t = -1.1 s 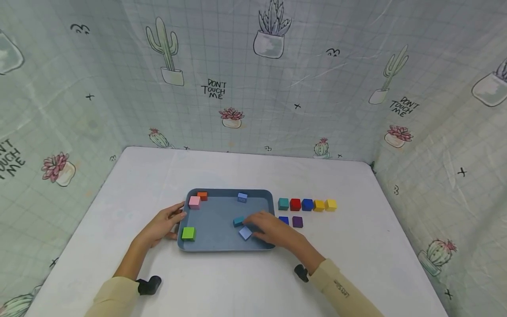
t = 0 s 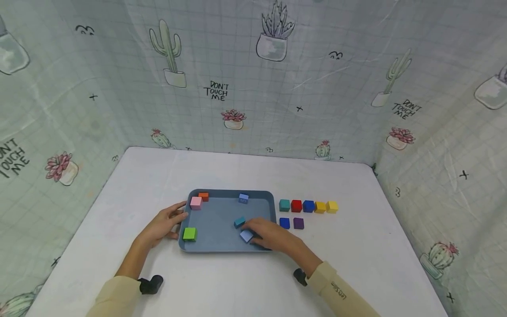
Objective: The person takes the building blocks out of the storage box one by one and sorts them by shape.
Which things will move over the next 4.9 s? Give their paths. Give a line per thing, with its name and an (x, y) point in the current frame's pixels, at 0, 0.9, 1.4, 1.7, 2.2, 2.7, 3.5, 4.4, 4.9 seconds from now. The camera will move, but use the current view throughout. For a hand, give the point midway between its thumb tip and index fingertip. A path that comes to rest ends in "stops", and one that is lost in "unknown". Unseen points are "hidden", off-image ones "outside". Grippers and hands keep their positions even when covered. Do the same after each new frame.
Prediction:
light blue flat square block: (246, 236) (248, 235) (255, 229) (259, 224) (262, 222) (264, 221) (284, 217) (298, 218) (303, 220)
right hand: (244, 237) (246, 235) (253, 228) (258, 224) (262, 222) (263, 222) (284, 217) (298, 219) (302, 220)

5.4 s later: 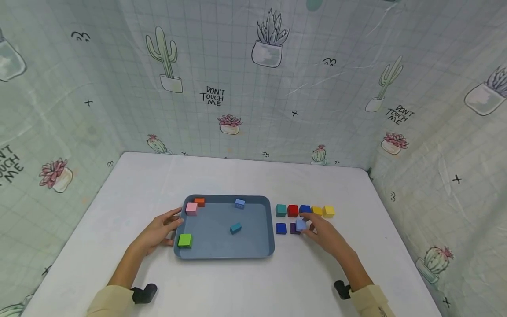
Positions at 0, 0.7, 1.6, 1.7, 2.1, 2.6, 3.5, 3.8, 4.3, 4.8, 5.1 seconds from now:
right hand: (300, 224) (303, 226) (305, 230) (305, 229) (301, 225) (290, 223) (268, 220) (258, 222) (245, 223) (236, 229) (235, 232)

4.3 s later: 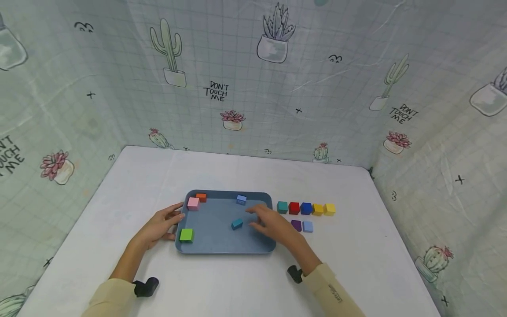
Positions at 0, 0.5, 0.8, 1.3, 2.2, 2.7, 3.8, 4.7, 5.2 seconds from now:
teal flat square block: (237, 224) (237, 224) (237, 226) (238, 237) (239, 236) (240, 238) (252, 233) (271, 224) (282, 223)
right hand: (247, 220) (238, 225) (237, 228) (240, 238) (237, 240) (238, 241) (252, 236) (270, 227) (283, 226)

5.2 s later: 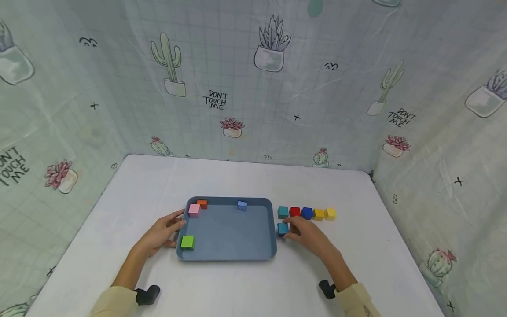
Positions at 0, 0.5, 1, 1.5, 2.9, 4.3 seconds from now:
teal flat square block: (282, 228) (299, 226) (316, 225) (320, 230) hidden (320, 232)
right hand: (283, 231) (298, 229) (315, 228) (319, 233) (279, 214) (244, 208)

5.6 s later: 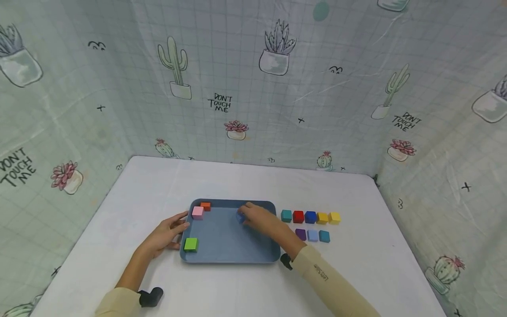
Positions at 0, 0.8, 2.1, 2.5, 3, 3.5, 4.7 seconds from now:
light blue block with white marking: (241, 217) (239, 216) (255, 211) (265, 211) (274, 210) (287, 216) (313, 222)
right hand: (239, 219) (236, 219) (253, 214) (263, 213) (273, 211) (287, 217) (315, 223)

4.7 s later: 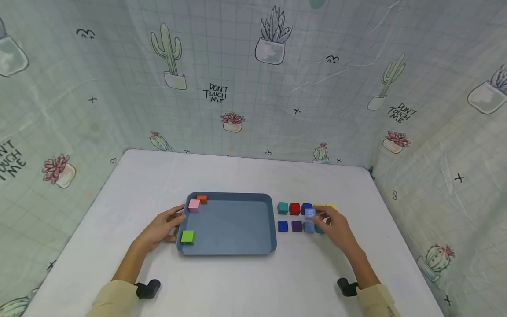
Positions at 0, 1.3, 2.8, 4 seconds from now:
light blue block with white marking: (310, 213) (333, 228) stops
right hand: (312, 215) (335, 227) (342, 227) unknown

